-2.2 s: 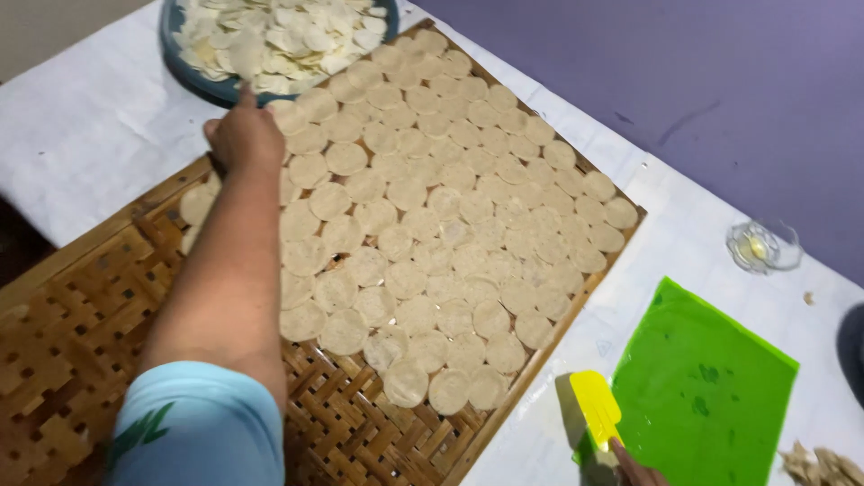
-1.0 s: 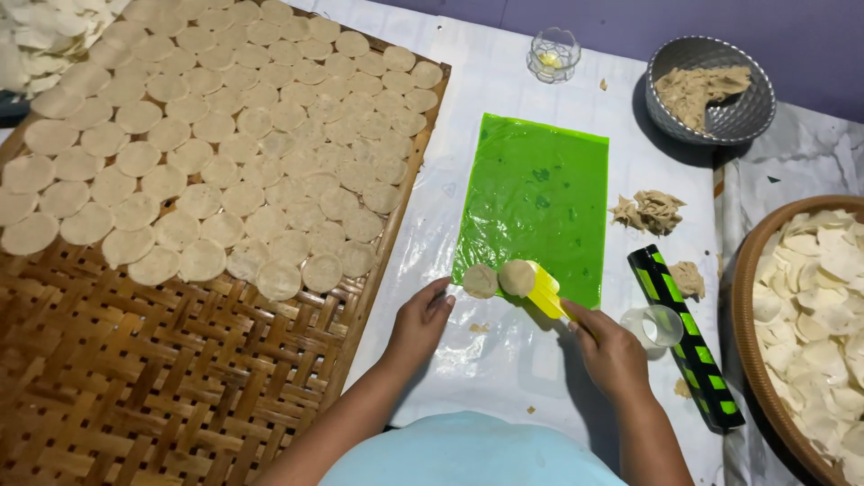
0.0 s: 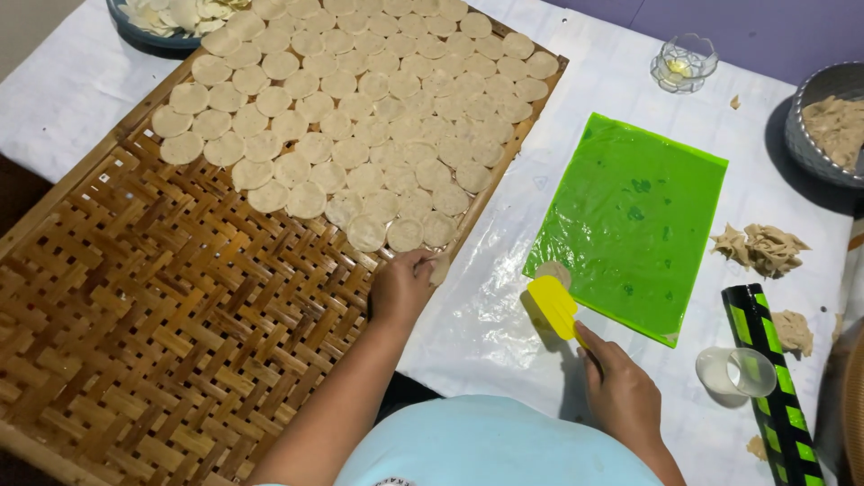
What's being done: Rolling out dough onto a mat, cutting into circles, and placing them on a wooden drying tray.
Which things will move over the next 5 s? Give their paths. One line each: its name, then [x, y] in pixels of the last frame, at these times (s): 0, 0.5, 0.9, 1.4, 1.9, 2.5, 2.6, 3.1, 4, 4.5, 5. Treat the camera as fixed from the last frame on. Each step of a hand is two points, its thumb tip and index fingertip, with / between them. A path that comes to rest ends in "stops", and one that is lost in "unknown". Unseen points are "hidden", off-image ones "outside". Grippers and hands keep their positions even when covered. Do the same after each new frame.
yellow plastic spatula: [566, 324] [644, 334] [598, 311] [539, 317] [515, 308] [612, 314] [648, 326] [677, 357] stops
round dough disc: [439, 269] [429, 258] [433, 243] stops
round dough disc: [553, 275] [553, 275] [556, 277] [498, 291] [406, 267] [394, 239] stops
woven bamboo drying tray: [277, 216] [277, 216] [277, 216] [277, 216] [277, 216] [277, 216] [277, 216] [277, 216] [302, 201] stops
left hand: [430, 268]/[430, 260] [416, 253]/[413, 230] [452, 266]/[450, 242] [479, 289]/[483, 288] [396, 266]/[398, 258] [375, 254]/[378, 249] [380, 252]/[382, 246] [446, 301]/[448, 286] [212, 107]/[203, 92] [136, 91]/[142, 110] [153, 100]/[161, 118]
right hand: [586, 360]/[581, 331] [656, 361]/[658, 345] [620, 338]/[613, 323] [566, 338]/[552, 315] [541, 335]/[536, 314] [622, 352]/[624, 328] [648, 371]/[656, 343] [601, 357]/[610, 331] [439, 295]/[448, 309] [439, 302]/[452, 304] [450, 293]/[463, 297]

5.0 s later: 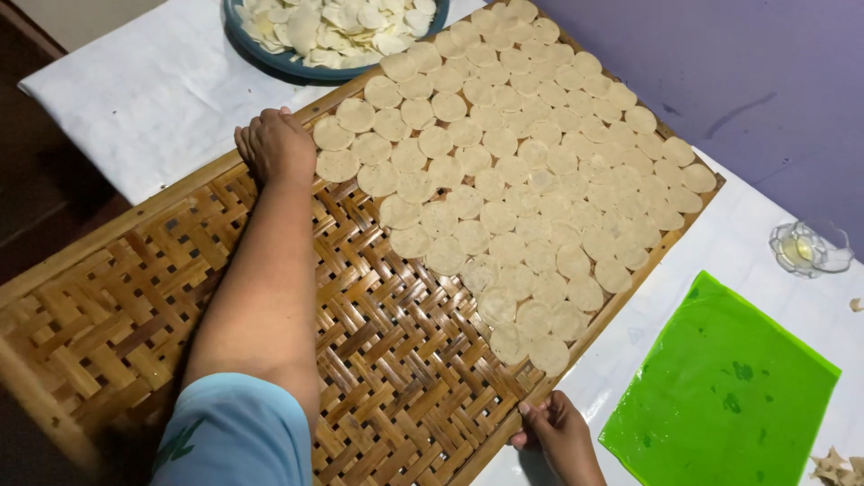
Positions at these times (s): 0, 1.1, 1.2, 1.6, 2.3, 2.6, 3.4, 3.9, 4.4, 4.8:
woven bamboo drying tray: [398, 257] [443, 264] stops
beige dough scraps: [840, 467] [840, 467] [831, 460] [812, 432] [805, 467] outside outside outside [812, 464] [794, 448]
small dough lump: outside outside outside outside outside outside outside [757, 426] hidden hidden
black and green rolling pin: outside outside outside outside outside outside outside [800, 418] outside outside
left hand: [283, 108]/[281, 123] [554, 356]/[553, 311] [607, 422]/[610, 376] [633, 465]/[640, 421] [790, 452]/[773, 396] [745, 448]/[761, 425] [767, 462]/[782, 415] [779, 389]/[775, 360] [754, 441]/[769, 407] [753, 416]/[774, 394]
right hand: [526, 408]/[538, 418] outside [860, 470]/outside [823, 439]/[827, 433] outside outside outside [734, 428]/[763, 426] outside outside

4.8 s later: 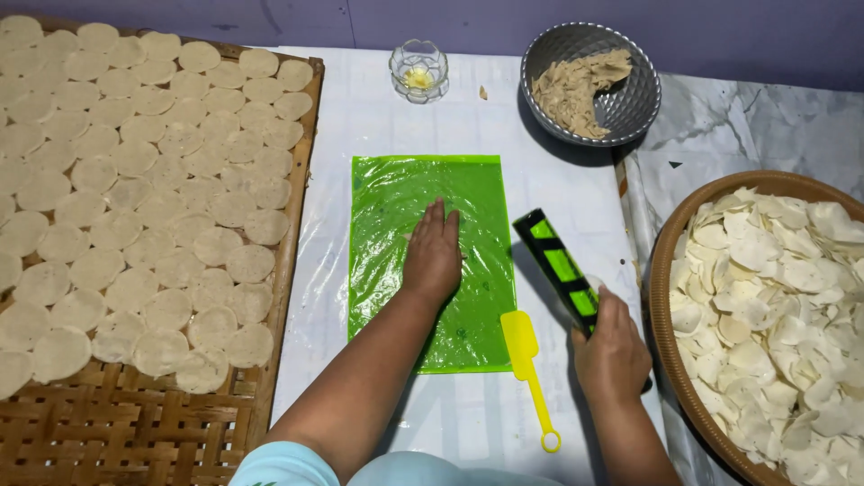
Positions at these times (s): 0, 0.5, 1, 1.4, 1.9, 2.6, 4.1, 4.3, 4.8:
beige dough scraps: [442, 257] [442, 250] [424, 245] [424, 245] [424, 245] [424, 245] [429, 237] [429, 233] [424, 228]
black and green rolling pin: [581, 297] [553, 242] [439, 237] [433, 241] [437, 245] [431, 242] [521, 294] [517, 293] [448, 269]
translucent plastic cup: [593, 290] [594, 233] [588, 238] stops
left hand: [445, 243]/[452, 213] [438, 212]/[415, 182] [387, 214]/[385, 196] [385, 225]/[378, 189] [388, 226]/[378, 198] [382, 219]/[368, 199] [431, 283]/[424, 266] [420, 253]/[411, 245] [334, 234]/[337, 204]
right hand: [580, 329]/[602, 291] [544, 274]/[573, 231] [447, 206]/[467, 193] [456, 219]/[477, 197] [452, 219]/[476, 194] [445, 214]/[463, 187] [510, 318]/[537, 316] [509, 318]/[536, 315] [479, 298]/[485, 258]

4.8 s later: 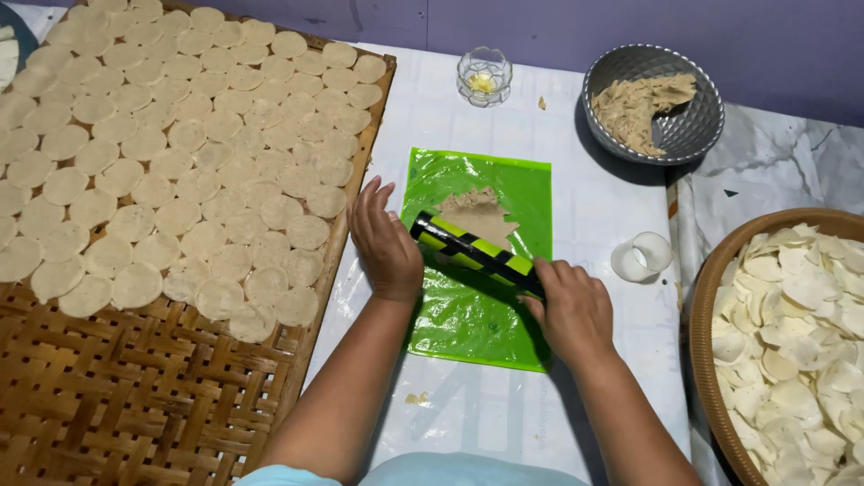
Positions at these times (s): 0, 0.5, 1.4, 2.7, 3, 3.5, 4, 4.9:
black and green rolling pin: [502, 265] [487, 258] [482, 272] [477, 274] [479, 298] [476, 318] [478, 259] [477, 299]
left hand: [399, 216]/[406, 189] [433, 222]/[428, 202] [429, 262]/[419, 233] [431, 273]/[427, 243] [422, 313]/[425, 274] [435, 318]/[425, 283] [437, 208]/[427, 187] [434, 289]/[430, 255]
right hand: [526, 300]/[537, 262] [502, 249]/[506, 230] [498, 278]/[523, 244] [496, 272]/[517, 238] [516, 311]/[516, 273] [498, 333]/[517, 287] [503, 213]/[511, 192] [500, 291]/[516, 255]

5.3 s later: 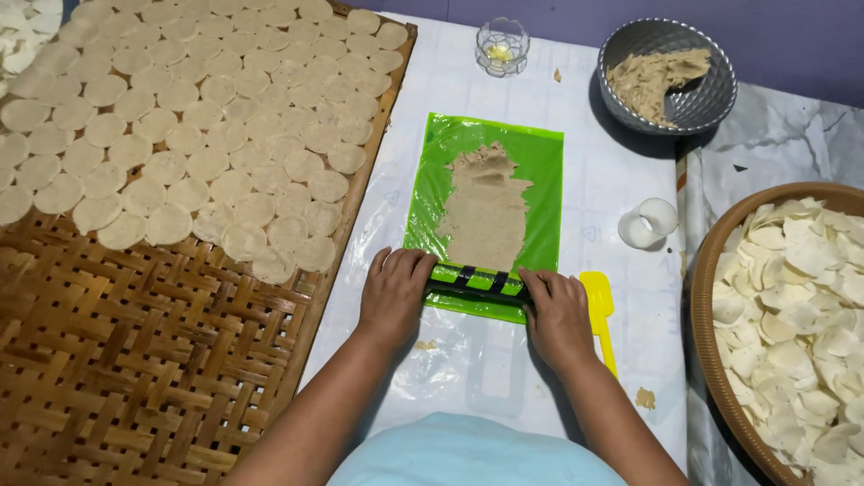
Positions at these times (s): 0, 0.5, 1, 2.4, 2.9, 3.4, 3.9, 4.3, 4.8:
black and green rolling pin: [483, 283] [482, 226] [484, 180] [480, 154] [481, 160] [477, 181] [483, 152] [478, 184] [483, 142]
left hand: [427, 284]/[435, 253] [451, 216]/[435, 181] [454, 132]/[443, 109] [449, 141]/[444, 122] [442, 162]/[441, 133] [447, 168]/[435, 139] [452, 107]/[443, 86] [440, 184]/[429, 152] [456, 94]/[444, 74]
right hand: [527, 306]/[522, 264] [507, 223]/[533, 206] [510, 137]/[526, 119] [500, 150]/[526, 135] [501, 173]/[519, 142] [493, 183]/[521, 160] [502, 115]/[521, 97] [485, 202]/[518, 169] [498, 102]/[519, 88]

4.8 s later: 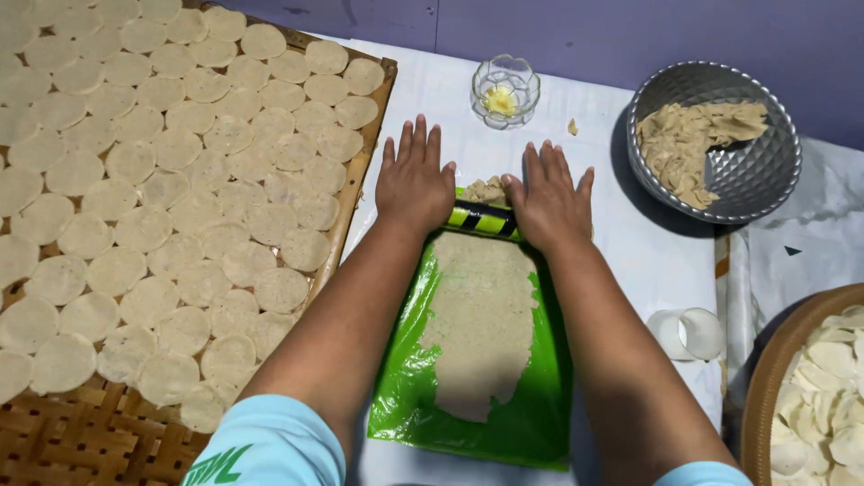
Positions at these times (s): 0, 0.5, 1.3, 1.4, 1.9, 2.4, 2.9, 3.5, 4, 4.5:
black and green rolling pin: [486, 220] [478, 239] [483, 225] [487, 212] [482, 197] [483, 199] [494, 200] [482, 266] [468, 295] [477, 265]
left hand: [452, 163]/[436, 130] [443, 206]/[433, 172] [453, 204]/[435, 164] [458, 173]/[438, 141] [452, 145]/[438, 117] [450, 145]/[438, 119] [462, 154]/[436, 121] [435, 281]/[447, 229] [437, 311]/[421, 254] [429, 240]/[434, 213]
right hand: [506, 176]/[531, 149] [499, 218]/[529, 184] [509, 202]/[531, 180] [514, 175]/[531, 164] [493, 179]/[497, 170] [544, 149]/[543, 141] [451, 282]/[469, 295] [523, 302]/[520, 258] [490, 289]/[492, 268] [507, 239]/[509, 227]

